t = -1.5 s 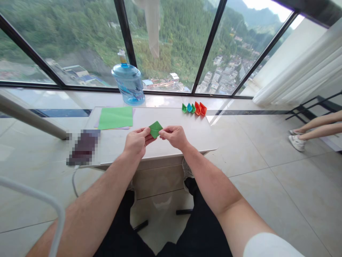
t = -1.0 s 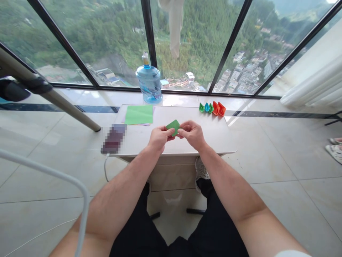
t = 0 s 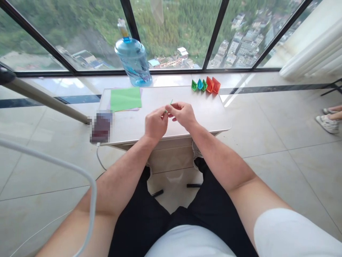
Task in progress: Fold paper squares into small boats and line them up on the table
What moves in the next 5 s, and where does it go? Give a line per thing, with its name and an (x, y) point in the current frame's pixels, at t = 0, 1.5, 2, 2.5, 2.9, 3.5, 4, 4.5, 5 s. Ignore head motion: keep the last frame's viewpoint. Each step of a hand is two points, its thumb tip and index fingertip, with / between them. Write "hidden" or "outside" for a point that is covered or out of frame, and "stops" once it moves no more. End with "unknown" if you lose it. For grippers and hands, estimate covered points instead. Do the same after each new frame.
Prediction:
green folded paper boat: (169, 108) (168, 113) (168, 113) (170, 117) (170, 116) (168, 110) (169, 112) (167, 112) (165, 110)
left hand: (169, 114)/(171, 114) (165, 112)/(163, 110) (169, 110)/(165, 109) (170, 113)/(168, 116) (170, 113)/(168, 117) (174, 116)/(169, 108) (169, 118)/(168, 110) (168, 113)/(167, 113) (167, 110)/(164, 106)
right hand: (164, 106)/(169, 110) (174, 111)/(171, 109) (169, 108)/(170, 108) (167, 111)/(171, 114) (169, 109)/(173, 111) (166, 113)/(170, 109) (173, 114)/(168, 111) (171, 112)/(169, 113) (170, 110)/(168, 110)

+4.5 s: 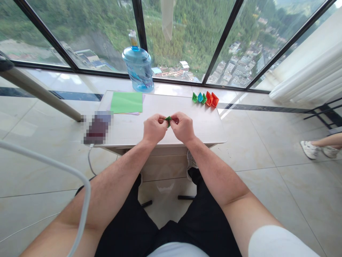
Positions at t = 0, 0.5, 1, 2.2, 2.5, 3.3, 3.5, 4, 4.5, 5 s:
left hand: (169, 121)/(168, 121) (169, 118)/(166, 115) (170, 119)/(167, 117) (169, 122)/(167, 115) (167, 120)/(167, 114) (173, 120)/(168, 116) (171, 121)/(169, 118) (168, 121)/(164, 113) (168, 124)/(167, 117) (167, 121)/(166, 120)
right hand: (172, 121)/(170, 121) (171, 119)/(170, 119) (173, 118)/(174, 115) (174, 120)/(170, 117) (175, 118)/(171, 117) (168, 118)/(170, 114) (168, 118)/(168, 118) (168, 119)/(171, 118) (165, 125)/(173, 123) (166, 121)/(170, 121)

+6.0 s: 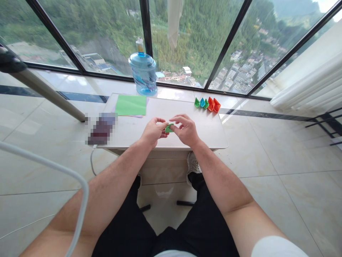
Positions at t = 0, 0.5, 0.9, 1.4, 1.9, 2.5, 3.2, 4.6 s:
left hand: (171, 123)/(166, 122) (173, 121)/(170, 125) (173, 128)/(171, 123) (172, 124)/(168, 123) (168, 125)/(165, 120) (173, 132)/(170, 122) (171, 130)/(170, 131) (168, 130)/(168, 135)
right hand: (170, 126)/(169, 122) (173, 125)/(173, 127) (172, 126)/(172, 127) (171, 126)/(170, 129) (176, 127)/(173, 126) (174, 127)/(174, 127) (173, 131)/(172, 130) (173, 130)/(172, 133)

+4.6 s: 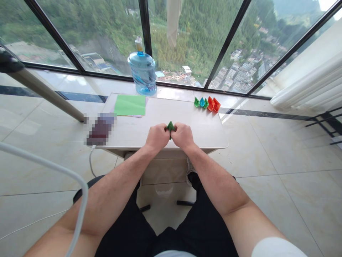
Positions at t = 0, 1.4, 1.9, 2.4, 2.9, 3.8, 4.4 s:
green folded paper boat: (170, 128) (172, 128) (170, 126) (166, 123) (168, 121) stops
left hand: (167, 130)/(168, 135) (168, 128)/(172, 128) (168, 128)/(172, 125) (166, 126)/(169, 128) (168, 120)/(166, 118) (172, 124)/(170, 121) (172, 123)/(169, 121)
right hand: (173, 130)/(172, 133) (174, 126)/(172, 129) (172, 128)/(173, 130) (170, 126)/(168, 127) (169, 123)/(169, 119) (170, 124)/(171, 122) (171, 122)/(173, 122)

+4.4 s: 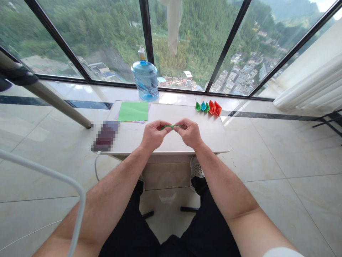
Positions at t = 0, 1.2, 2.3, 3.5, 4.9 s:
left hand: (173, 128)/(171, 126) (171, 130)/(171, 131) (170, 128)/(169, 124) (176, 131)/(176, 126) (166, 124)/(165, 122)
right hand: (173, 127)/(175, 127) (174, 129)/(175, 132) (172, 128)/(174, 128) (175, 131)/(175, 136) (172, 131)/(172, 126)

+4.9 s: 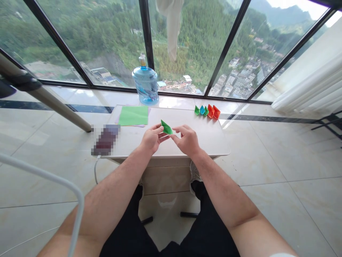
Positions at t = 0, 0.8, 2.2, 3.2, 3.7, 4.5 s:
green folded paper boat: (167, 128) (183, 119) (193, 110) stops
left hand: (166, 127)/(165, 125) (177, 137)/(175, 132) (179, 146)/(177, 139) (179, 146)/(177, 139) (173, 138)/(171, 133) (148, 130)/(145, 128)
right hand: (172, 135)/(172, 130) (186, 125)/(184, 128) (196, 114)/(194, 115) (193, 114)/(193, 115) (183, 115)/(183, 118) (146, 114)/(145, 107)

